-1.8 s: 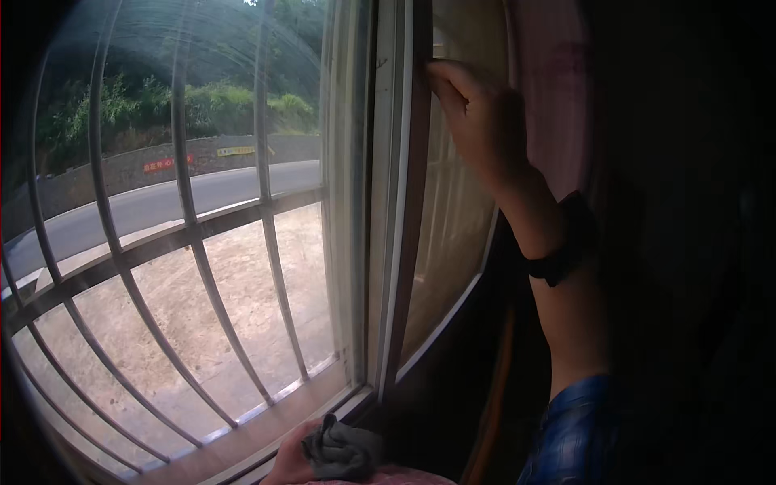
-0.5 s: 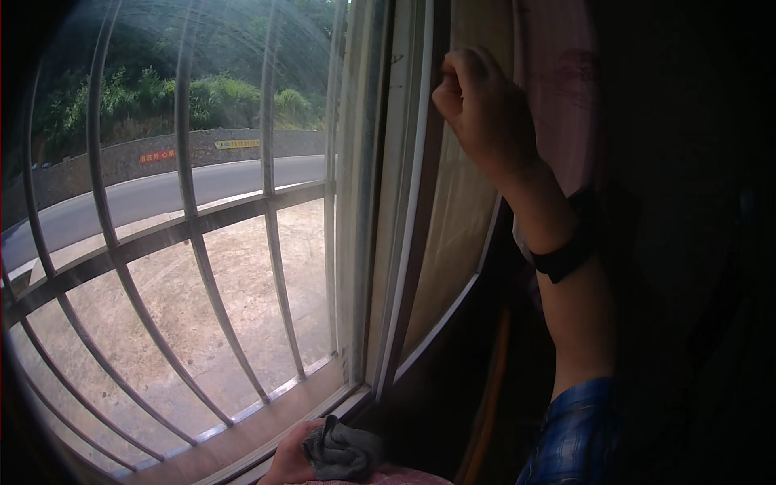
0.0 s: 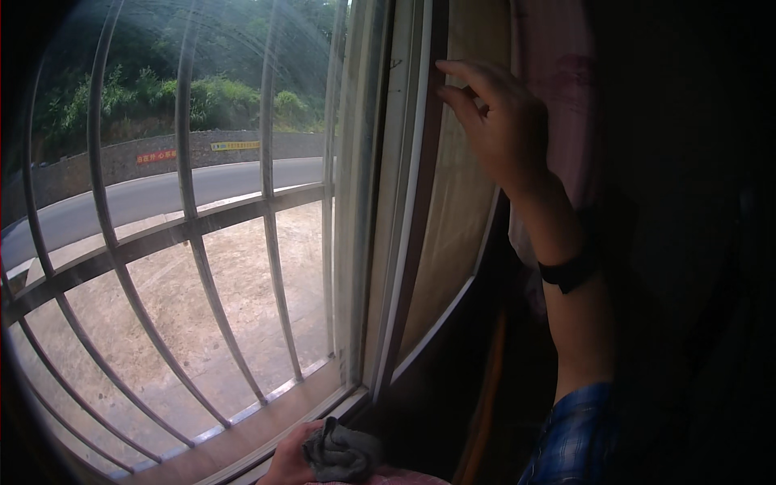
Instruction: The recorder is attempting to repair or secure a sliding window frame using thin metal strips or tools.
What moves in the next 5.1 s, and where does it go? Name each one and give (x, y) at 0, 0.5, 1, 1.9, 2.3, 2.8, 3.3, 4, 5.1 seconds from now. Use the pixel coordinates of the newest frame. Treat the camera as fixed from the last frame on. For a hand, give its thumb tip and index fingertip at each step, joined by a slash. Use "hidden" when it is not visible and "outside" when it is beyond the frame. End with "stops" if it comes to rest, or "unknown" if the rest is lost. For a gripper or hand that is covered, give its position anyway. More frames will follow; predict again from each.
gray cleaning cloth: (341, 452) (343, 452) (342, 451) (341, 444) (344, 440) (347, 435) (349, 429) (351, 430) (371, 421)
long shiny film strip: hidden hidden (462, 54) (473, 6) outside outside outside hidden hidden
left hand: (329, 445)/(328, 423) (329, 445)/(328, 423) (328, 444)/(325, 422) (337, 442)/(333, 418) (337, 441)/(334, 417) (340, 440)/(336, 415) (348, 436)/(342, 410) (352, 438)/(345, 410) (379, 433)/(368, 411)
right hand: (446, 91)/(450, 67) (446, 74)/(448, 65) (472, 59)/(481, 49) outside outside outside unknown

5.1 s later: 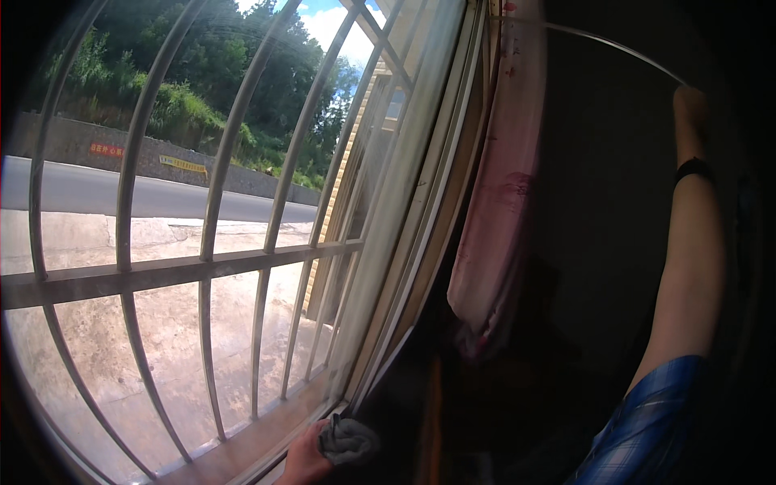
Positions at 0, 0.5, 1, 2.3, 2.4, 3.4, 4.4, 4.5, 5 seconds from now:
gray cleaning cloth: (348, 441) (352, 442) (346, 449) (339, 452) (340, 452) (339, 452) (301, 466) (298, 465) (268, 464)
long shiny film strip: (604, 41) (711, 200) hidden hidden hidden hidden hidden hidden hidden
left hand: (356, 451)/(344, 433) (361, 458)/(341, 430) (350, 462)/(325, 435) (344, 461)/(324, 429) (344, 461)/(324, 429) (350, 464)/(326, 427) (304, 439)/(284, 430) (304, 440)/(282, 431) (255, 427)/(265, 433)

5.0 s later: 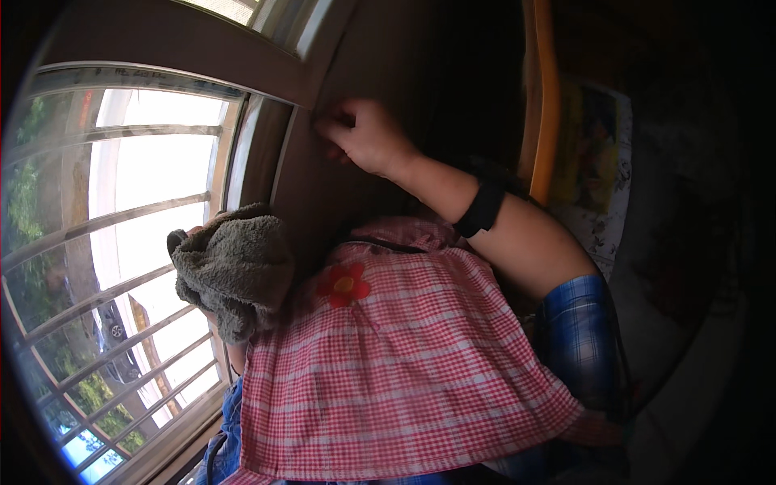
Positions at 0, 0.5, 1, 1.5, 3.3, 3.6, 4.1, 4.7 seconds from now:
gray cleaning cloth: (233, 272) (241, 271) (244, 273) (243, 275) (246, 264) (243, 257) (240, 255) (251, 259)
sliding mesh window screen: (236, 12) (236, 12) (236, 12) (236, 12) (236, 12) (236, 12) outside (133, 18)
left hand: (186, 254)/(208, 234) (175, 247)/(208, 221) (174, 247)/(205, 226) (164, 256)/(213, 218) (195, 252)/(217, 218) (223, 252)/(204, 219) (231, 252)/(213, 220) (230, 242)/(221, 216)
right hand: (316, 125)/(321, 128) (323, 128)/(325, 120) (328, 134)/(330, 129) (318, 132)/(326, 123) (333, 81)/(348, 54) (300, 94)/(298, 41) (283, 107)/(275, 75) (277, 154)/(249, 129)

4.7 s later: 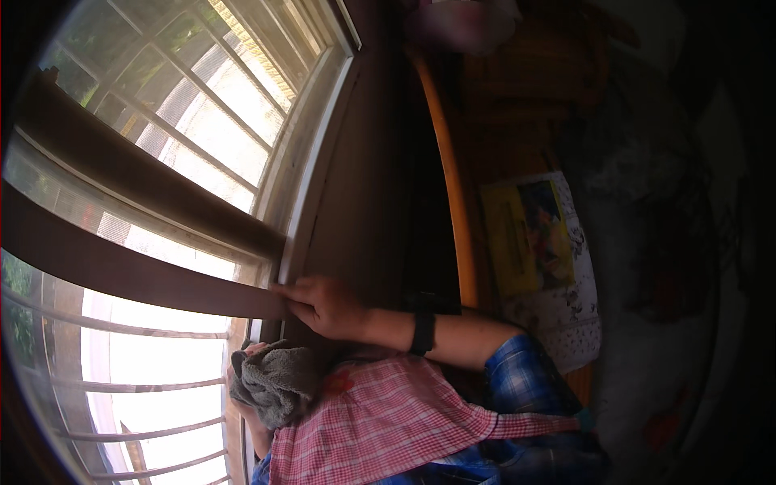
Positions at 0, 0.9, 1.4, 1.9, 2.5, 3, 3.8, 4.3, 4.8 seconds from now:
gray cleaning cloth: (274, 382) (276, 390) (280, 378) (248, 414) (317, 278) (313, 275) (316, 275) (320, 270) (322, 268)
sliding mesh window screen: (164, 164) (191, 282) (209, 262) stops
thin silvery film strip: hidden hidden hidden hidden hidden (338, 141) (331, 109) (336, 101) (326, 115)
left hand: (257, 368)/(247, 349) (234, 380)/(248, 360) (238, 382)/(253, 359) (239, 406)/(232, 398) (324, 285)/(297, 253) (323, 280)/(285, 250) (319, 276)/(289, 252) (320, 275)/(297, 247) unknown
right hand: (292, 305)/(271, 286) (311, 388)/(307, 388) (348, 187)/(348, 177) (342, 155)/(346, 137) (340, 149)/(339, 144) (341, 139)/(339, 135) (356, 95)/(343, 88) (360, 87)/(365, 82) (342, 127)/(341, 113)

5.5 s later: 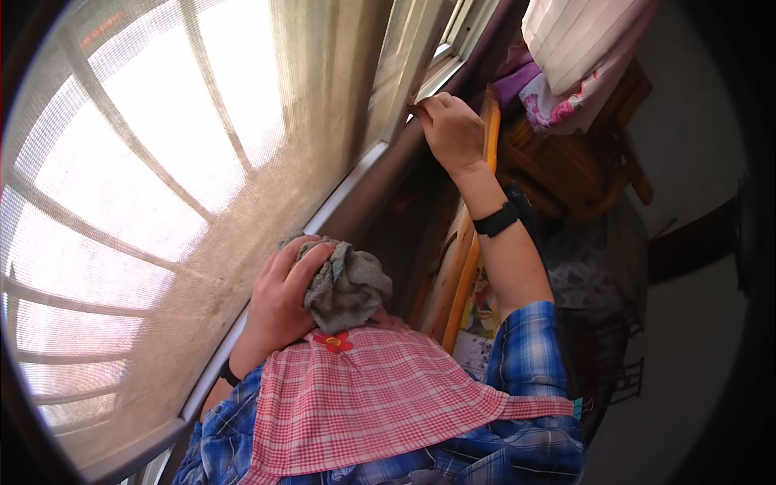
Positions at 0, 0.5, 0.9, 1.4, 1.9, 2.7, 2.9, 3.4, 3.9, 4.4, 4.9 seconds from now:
gray cleaning cloth: (347, 286) (345, 277) (345, 276) (345, 270) (351, 284) (306, 261) (294, 265) (284, 263) (327, 305) stops
thin silvery film strip: (415, 107) (437, 83) (479, 41) outside (511, 353) (449, 435) (448, 434) (451, 425) hidden hidden hidden
left hand: (336, 288)/(332, 246) (334, 278)/(325, 238) (333, 277)/(326, 241) (331, 272)/(324, 235) (339, 295)/(327, 251) (304, 265)/(287, 222) (291, 268)/(269, 223) (286, 272)/(262, 226) (317, 303)/(309, 269) (317, 297)/(314, 266) (326, 297)/(325, 266)
right hand: (417, 113)/(424, 106) (466, 86)/(466, 89) (534, 43)/(530, 46) unknown

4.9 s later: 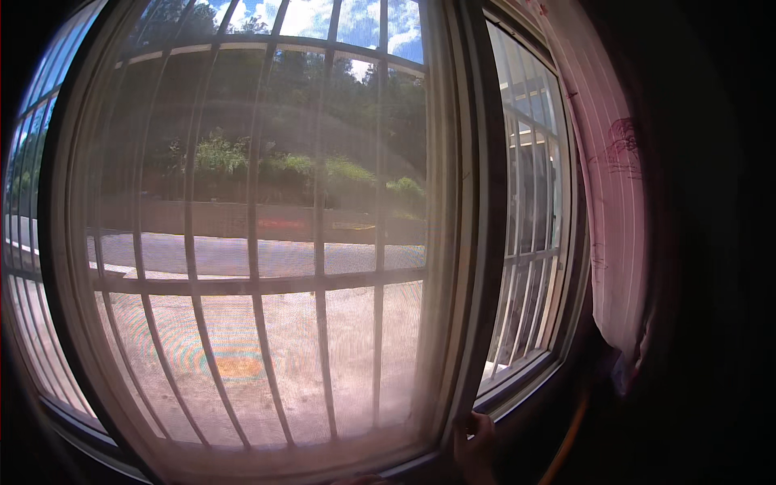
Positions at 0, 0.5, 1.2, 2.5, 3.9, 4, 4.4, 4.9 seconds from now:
sliding mesh window screen: (267, 236) (347, 364) stops
right hand: (457, 423)/(470, 419) (448, 427)/(459, 425) (491, 349)/(497, 337) (472, 356)/(476, 351) (478, 349)/(483, 343) stops

